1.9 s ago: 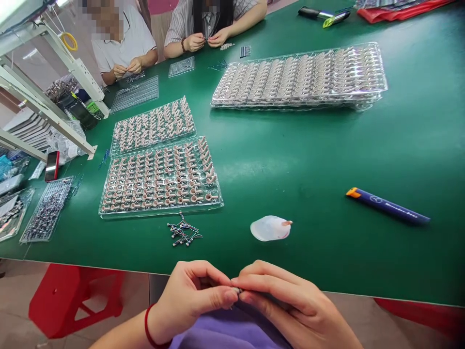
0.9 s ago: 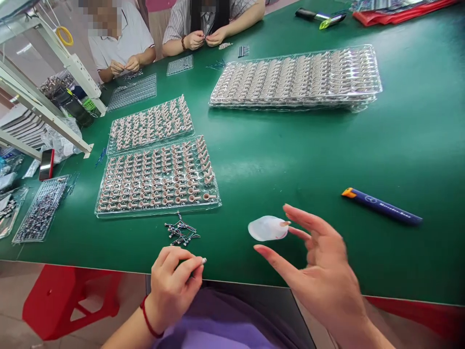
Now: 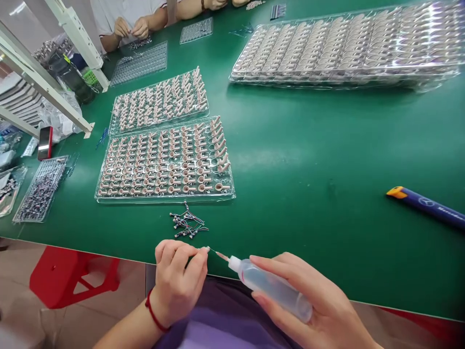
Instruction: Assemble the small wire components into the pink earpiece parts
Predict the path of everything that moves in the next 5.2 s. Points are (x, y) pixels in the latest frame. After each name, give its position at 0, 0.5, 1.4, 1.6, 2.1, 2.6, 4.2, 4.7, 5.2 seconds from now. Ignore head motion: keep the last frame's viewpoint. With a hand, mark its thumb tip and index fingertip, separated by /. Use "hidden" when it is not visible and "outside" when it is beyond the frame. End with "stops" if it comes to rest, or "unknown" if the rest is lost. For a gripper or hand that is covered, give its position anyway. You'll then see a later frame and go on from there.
translucent needle-tip glue bottle: (272, 286) (270, 286) (271, 286) (271, 287) (282, 276) (274, 286) hidden (292, 225) (292, 225)
pale pink earpiece shell: (206, 250) (206, 251) (206, 251) (206, 251) (206, 251) (206, 251) (207, 284) (213, 287) (214, 287)
left hand: (200, 252)/(207, 254) (200, 252)/(209, 255) (200, 253)/(210, 255) (201, 253)/(208, 255) (200, 252)/(208, 253) (201, 253)/(209, 254) (210, 288)/(210, 292) (219, 286)/(218, 296) (219, 285)/(218, 296)
right hand: (260, 287)/(249, 263) (259, 286)/(248, 263) (260, 286)/(249, 264) (260, 285)/(248, 263) (281, 289)/(265, 258) (262, 288)/(262, 267) unknown

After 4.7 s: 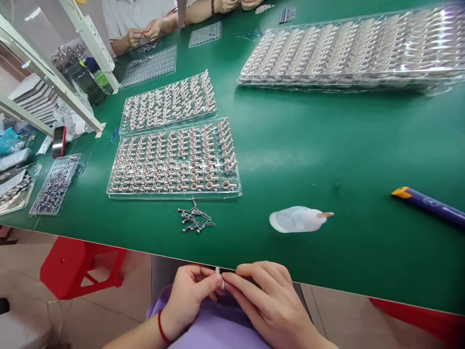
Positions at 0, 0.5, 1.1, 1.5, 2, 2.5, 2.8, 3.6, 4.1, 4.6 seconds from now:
pale pink earpiece shell: (219, 277) (221, 277) (221, 277) (221, 275) (222, 275) (224, 282) (236, 285) (245, 284) (223, 178) (227, 171)
left hand: (226, 276)/(224, 287) (226, 275)/(225, 286) (223, 276)/(224, 287) (224, 274)/(225, 286) (227, 274)/(226, 284) (228, 290)/(225, 287) (236, 296)/(238, 288) (239, 296)/(252, 289) (221, 179)/(226, 174) (225, 173)/(224, 177)
right hand: (234, 276)/(225, 278) (235, 277)/(224, 281) (235, 278)/(223, 282) (236, 278)/(225, 284) (236, 278)/(225, 284) (241, 288)/(228, 285) (243, 285)/(236, 284) (246, 284)/(241, 292) (268, 271)/(260, 271) (266, 270)/(260, 270)

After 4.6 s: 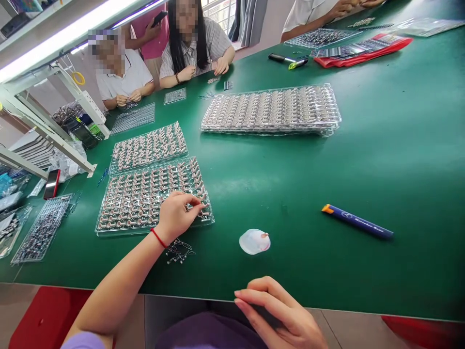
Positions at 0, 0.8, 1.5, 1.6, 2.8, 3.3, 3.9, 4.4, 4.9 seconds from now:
pale pink earpiece shell: (205, 215) (192, 218) (192, 273) (196, 275) (191, 278) (198, 289) (202, 290) stops
small wire component with metal cap: hidden (178, 260) (203, 271) (205, 275) (215, 286) (219, 290) (219, 295) stops
left hand: (201, 206)/(201, 210) (189, 218)/(190, 224) (200, 287)/(198, 278) (205, 288)/(202, 278) (195, 283)/(193, 272) (209, 304)/(201, 288) (208, 297)/(203, 288) (209, 300)/(203, 290) (209, 302)/(204, 291)
right hand: (242, 298)/(237, 299) (188, 261)/(180, 267) (204, 267)/(208, 265) (207, 272)/(210, 272) (227, 292)/(230, 296) (233, 298)/(229, 298) (229, 298)/(230, 305) (231, 296)/(233, 305) (235, 301)/(234, 306)

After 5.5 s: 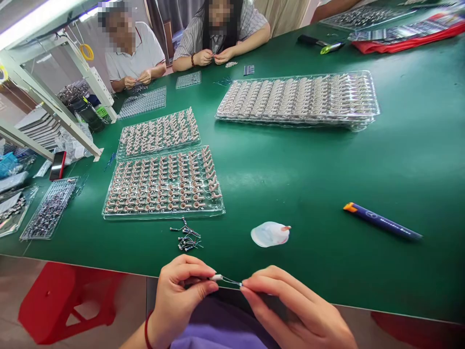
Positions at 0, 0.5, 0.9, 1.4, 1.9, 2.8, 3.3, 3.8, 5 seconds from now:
pale pink earpiece shell: (216, 277) (221, 282) (224, 286) (228, 289) (228, 293) (232, 303) (235, 306) (239, 304) (229, 286)
small wire component with metal cap: (235, 283) (236, 283) (235, 287) (235, 288) (238, 291) (242, 296) (244, 298) (244, 302) hidden
left hand: (219, 287)/(216, 277) (224, 290)/(222, 280) (223, 288)/(224, 285) (232, 290)/(234, 292) (229, 289)/(235, 302) (237, 296)/(236, 307) (241, 297)/(238, 308) (246, 307)/(239, 310) (230, 289)/(229, 288)
right hand: (251, 290)/(248, 296) (247, 287)/(244, 292) (243, 288)/(239, 291) (245, 290)/(240, 296) (249, 292)/(238, 291) (246, 293)/(242, 302) (246, 294)/(243, 308) (248, 301)/(241, 308) unknown

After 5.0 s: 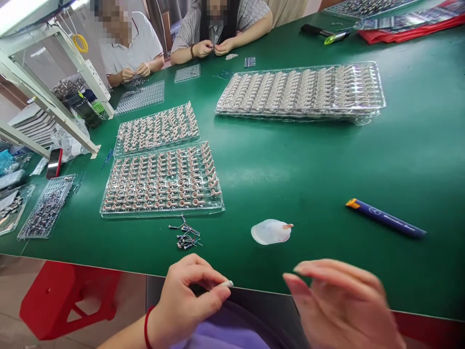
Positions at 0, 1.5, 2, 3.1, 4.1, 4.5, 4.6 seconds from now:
translucent needle-tip glue bottle: (271, 232) (264, 286) (261, 286) (278, 237) stops
pale pink earpiece shell: (227, 284) (206, 258) (207, 257) (215, 302) (216, 294) stops
left hand: (229, 288)/(228, 286) (203, 259)/(207, 257) (203, 259)/(207, 258) (218, 296)/(217, 306) (221, 291)/(220, 303) stops

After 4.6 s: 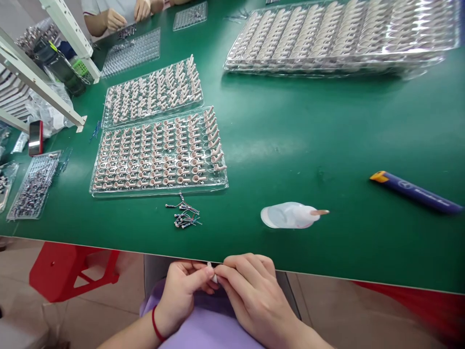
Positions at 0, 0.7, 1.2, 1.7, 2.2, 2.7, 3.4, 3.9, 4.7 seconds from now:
pale pink earpiece shell: (212, 272) (213, 271) (213, 271) (213, 276) (228, 279) (225, 272) (215, 259) (229, 270) (231, 242)
left hand: (217, 269)/(214, 278) (217, 269)/(215, 277) (217, 267)/(215, 276) (217, 281)/(216, 277) (215, 287)/(225, 280) (216, 281)/(226, 276) (219, 262)/(215, 262) (234, 285)/(230, 273) (217, 242)/(229, 241)
right hand: (226, 271)/(217, 278) (227, 270)/(217, 278) (227, 269)/(217, 277) (231, 276)/(217, 277) (236, 283)/(226, 281) (236, 281)/(224, 278) (230, 272)/(222, 272) (238, 274)/(231, 278) (247, 260)/(240, 262)

